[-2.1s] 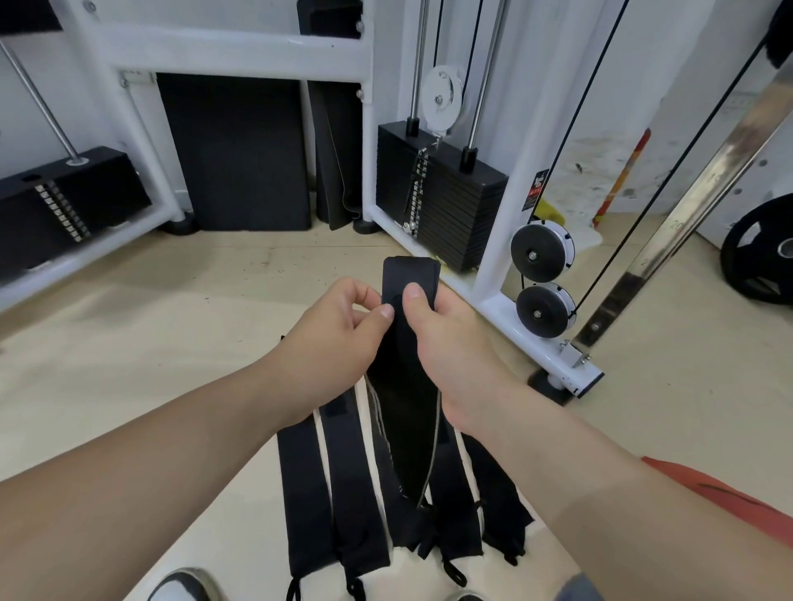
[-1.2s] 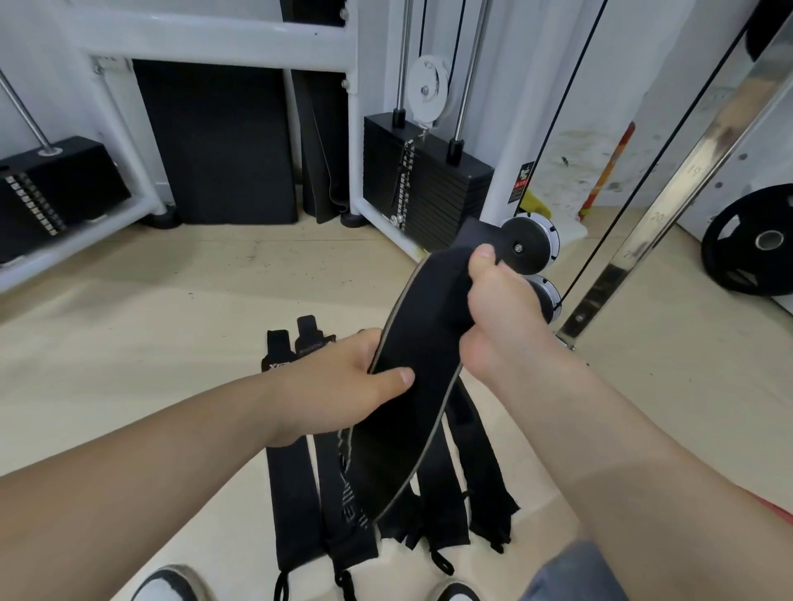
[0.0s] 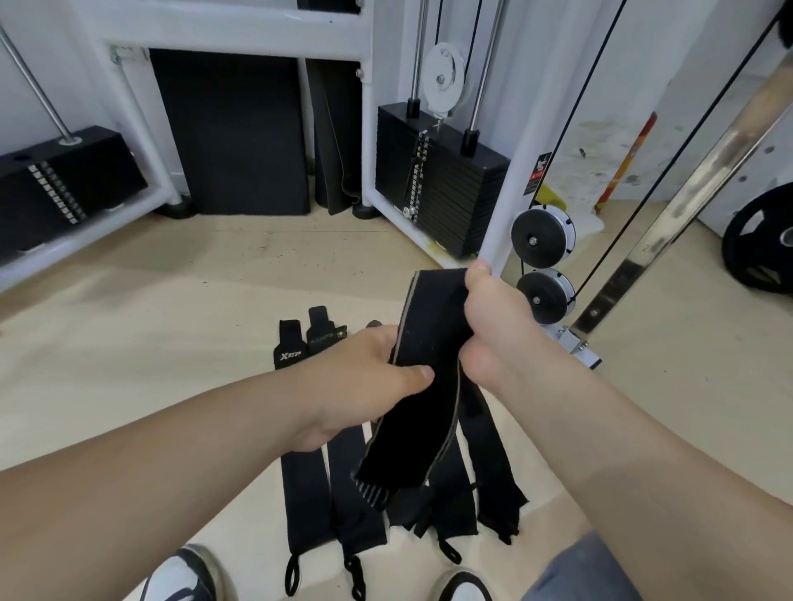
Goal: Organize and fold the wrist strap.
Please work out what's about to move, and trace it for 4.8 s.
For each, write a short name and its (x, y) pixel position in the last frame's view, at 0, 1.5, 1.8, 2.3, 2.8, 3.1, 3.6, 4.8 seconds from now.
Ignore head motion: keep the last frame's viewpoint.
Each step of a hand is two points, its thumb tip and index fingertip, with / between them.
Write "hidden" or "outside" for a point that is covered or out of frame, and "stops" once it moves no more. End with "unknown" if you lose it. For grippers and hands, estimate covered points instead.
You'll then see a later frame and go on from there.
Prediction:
black wrist strap with light edging: (428, 366) (403, 379) (410, 321) (362, 380) (394, 333) (361, 361) (390, 350) (368, 363)
left hand: (432, 370)/(448, 359) (363, 336)/(395, 289) (375, 312)/(405, 312) (358, 305)/(385, 306) (355, 301)/(385, 277) (337, 282)/(377, 281) (353, 296)/(372, 282) (352, 309)/(392, 285)
right hand: (474, 261)/(455, 280) (408, 288)/(392, 313) (429, 287)/(401, 325) (389, 307)/(372, 296) (402, 297)/(386, 280) (414, 294)/(382, 288) (402, 278)/(371, 299) (392, 281)/(382, 291)

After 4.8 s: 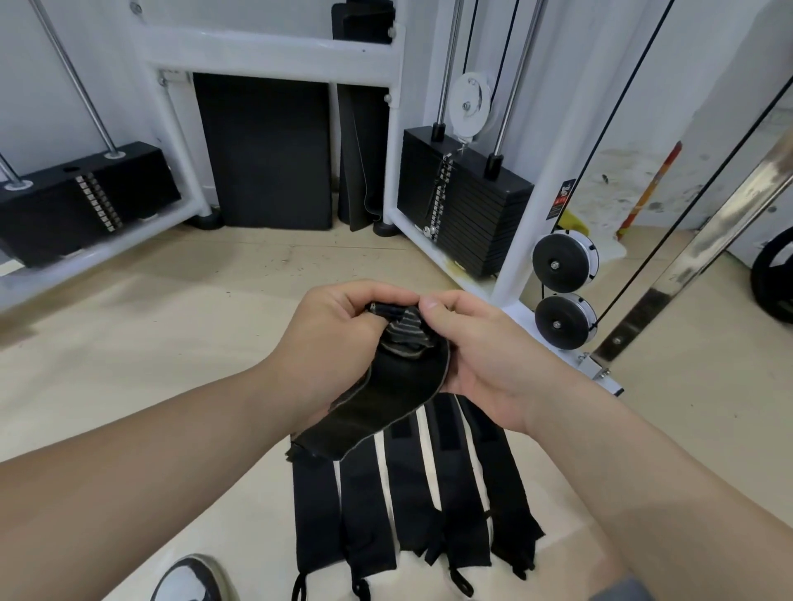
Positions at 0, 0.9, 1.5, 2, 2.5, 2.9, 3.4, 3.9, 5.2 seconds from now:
black wrist strap with light edging: (393, 382) (386, 368) (418, 380) (406, 364) (397, 372) (411, 363) (402, 364) (403, 351) (403, 344)
left hand: (379, 327)/(421, 305) (386, 300)/(398, 291) (403, 302)/(427, 317) (393, 315)/(398, 289) (396, 293)/(409, 306) (405, 296)/(400, 269) (396, 295)/(417, 325) (398, 304)/(402, 286) (402, 302)/(411, 299)
right hand: (420, 302)/(409, 311) (415, 295)/(390, 311) (416, 325)/(420, 306) (416, 306)/(398, 310) (417, 341)/(409, 304) (409, 292)/(397, 311) (409, 331)/(405, 298) (417, 289)/(382, 313) (399, 306)/(402, 316)

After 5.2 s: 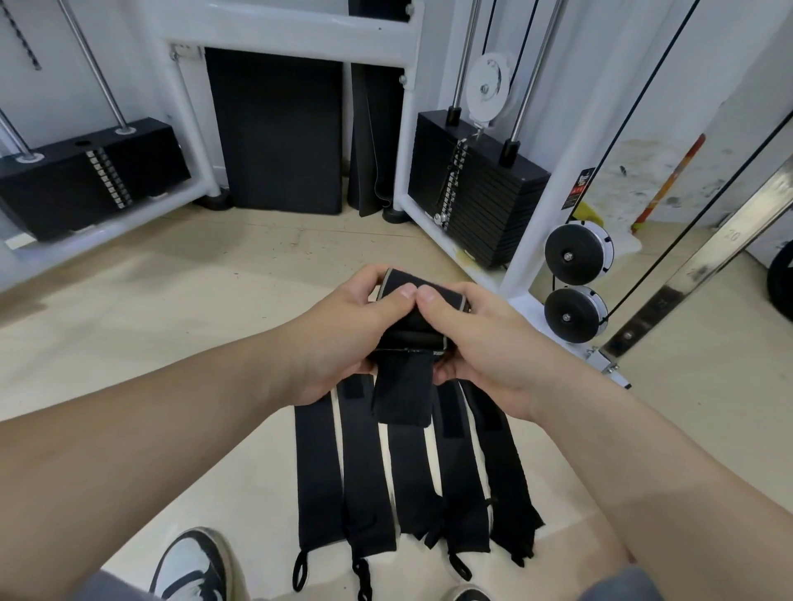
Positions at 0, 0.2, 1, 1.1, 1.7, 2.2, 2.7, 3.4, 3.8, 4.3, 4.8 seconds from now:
black wrist strap with light edging: (415, 327) (422, 324) (417, 335) (428, 326) (427, 316) (432, 314) (431, 311) (434, 319) (405, 347) (362, 384) (320, 454)
left hand: (416, 284)/(425, 282) (426, 281)/(439, 287) (440, 317)/(436, 298) (433, 299)/(406, 276) (397, 301)/(387, 307) (405, 296)/(416, 314) (394, 318)/(439, 314) (398, 301)/(403, 292) (423, 368)/(405, 323) (386, 414)/(367, 365) (330, 467)/(313, 458)
right hand: (413, 288)/(414, 299) (430, 273)/(426, 299) (419, 354)/(397, 337) (421, 342)/(408, 325) (421, 317)/(418, 306) (405, 311)/(412, 312) (413, 335)/(405, 306) (421, 297)/(406, 299) (396, 337)/(406, 349) (355, 367)/(361, 391) (331, 417)/(353, 429)

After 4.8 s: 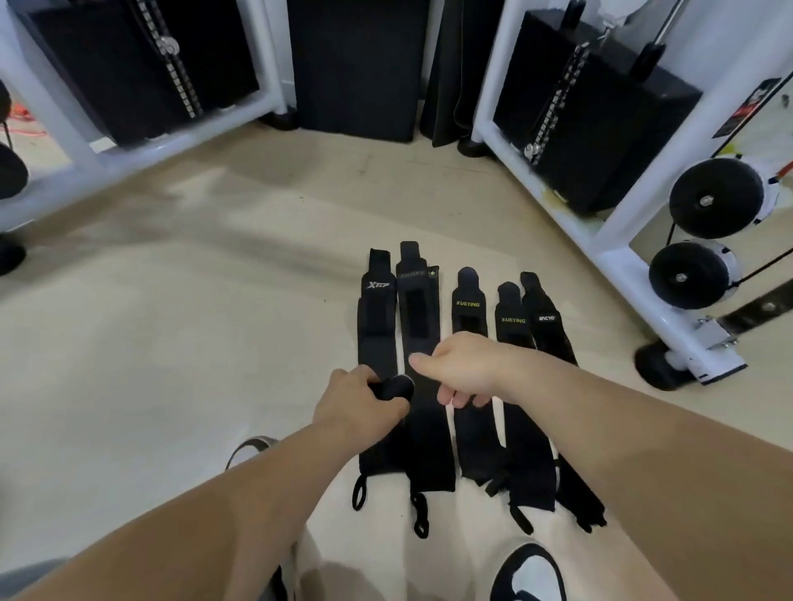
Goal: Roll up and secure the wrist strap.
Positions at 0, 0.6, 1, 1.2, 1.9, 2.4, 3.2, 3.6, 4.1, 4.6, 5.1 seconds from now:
black wrist strap with light edging: (394, 388) (310, 366) (299, 377) (296, 377) (278, 376) (275, 386) stops
black Xtep wrist strap: (377, 353) (377, 353) (377, 353) (377, 353) (377, 353) (375, 360) (405, 388) (424, 332) (495, 357) (521, 277) (477, 269)
left hand: (407, 402)/(386, 390) (301, 385)/(298, 362) (288, 394)/(283, 378) (290, 401)/(282, 378) (256, 376)/(251, 361) (371, 413)/(354, 407) (369, 427)/(396, 424) (368, 243)/(402, 315) (513, 268)/(493, 274) (504, 335)/(533, 307) (470, 192)/(481, 202)
right hand: (414, 351)/(431, 367) (376, 381)/(383, 401) (388, 398)/(390, 414) (381, 397)/(383, 410) (387, 390)/(383, 387) (406, 421)/(410, 406) (403, 331)/(395, 358) (467, 317)/(410, 305) (512, 211)/(456, 257) (561, 167)/(527, 191) (474, 222)/(443, 266)

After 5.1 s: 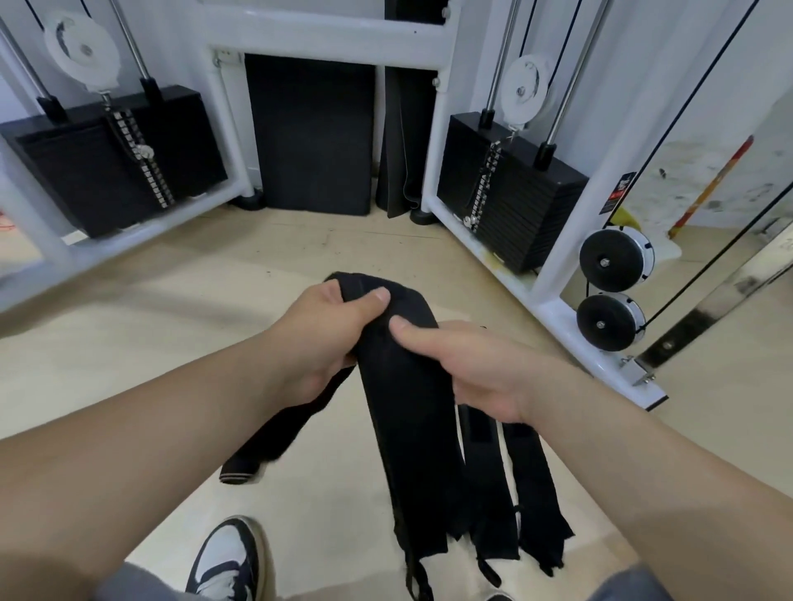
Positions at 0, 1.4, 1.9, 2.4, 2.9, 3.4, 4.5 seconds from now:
black Xtep wrist strap: (396, 353) (391, 373) (353, 397) (367, 393) (372, 396) (382, 390) (384, 392)
left hand: (388, 294)/(400, 298) (378, 348)/(400, 305) (351, 312)/(364, 312) (351, 312)/(367, 313) (363, 310)/(383, 306) (347, 290)/(370, 277) (385, 302)/(396, 303)
right hand: (391, 318)/(375, 348) (400, 311)/(393, 330) (425, 300)/(411, 323) (411, 308)/(396, 312) (409, 299)/(411, 289) (405, 310)/(414, 313) (405, 304)/(396, 293)

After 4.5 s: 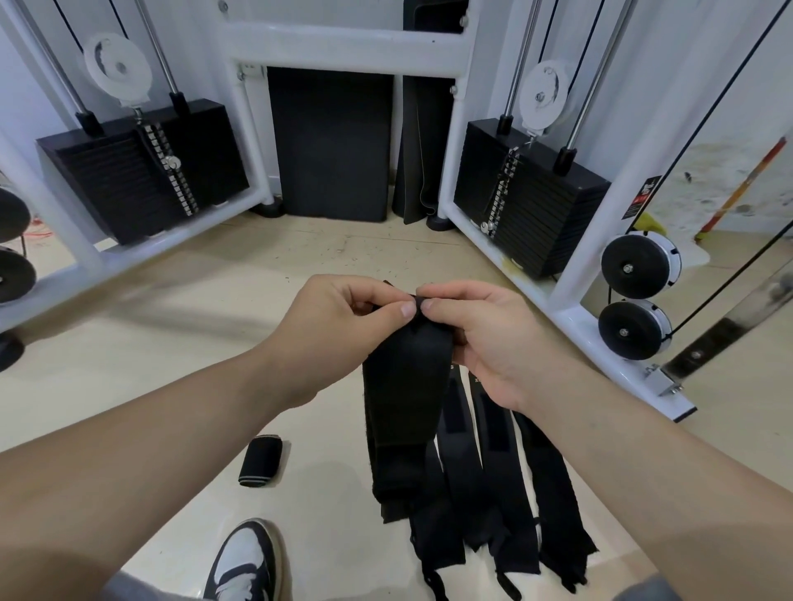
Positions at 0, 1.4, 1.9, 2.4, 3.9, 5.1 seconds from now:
black Xtep wrist strap: (405, 397) (419, 394) (398, 391) (422, 382) (403, 402) (419, 373)
left hand: (406, 307)/(417, 308) (411, 291)/(423, 294) (402, 300)/(417, 285) (411, 310)/(426, 306) (416, 291)/(427, 279) (425, 289)/(422, 277)
right hand: (426, 309)/(416, 298) (429, 308)/(421, 291) (429, 313)/(420, 285) (429, 312)/(421, 293) (436, 323)/(421, 288) (432, 278)/(395, 305)

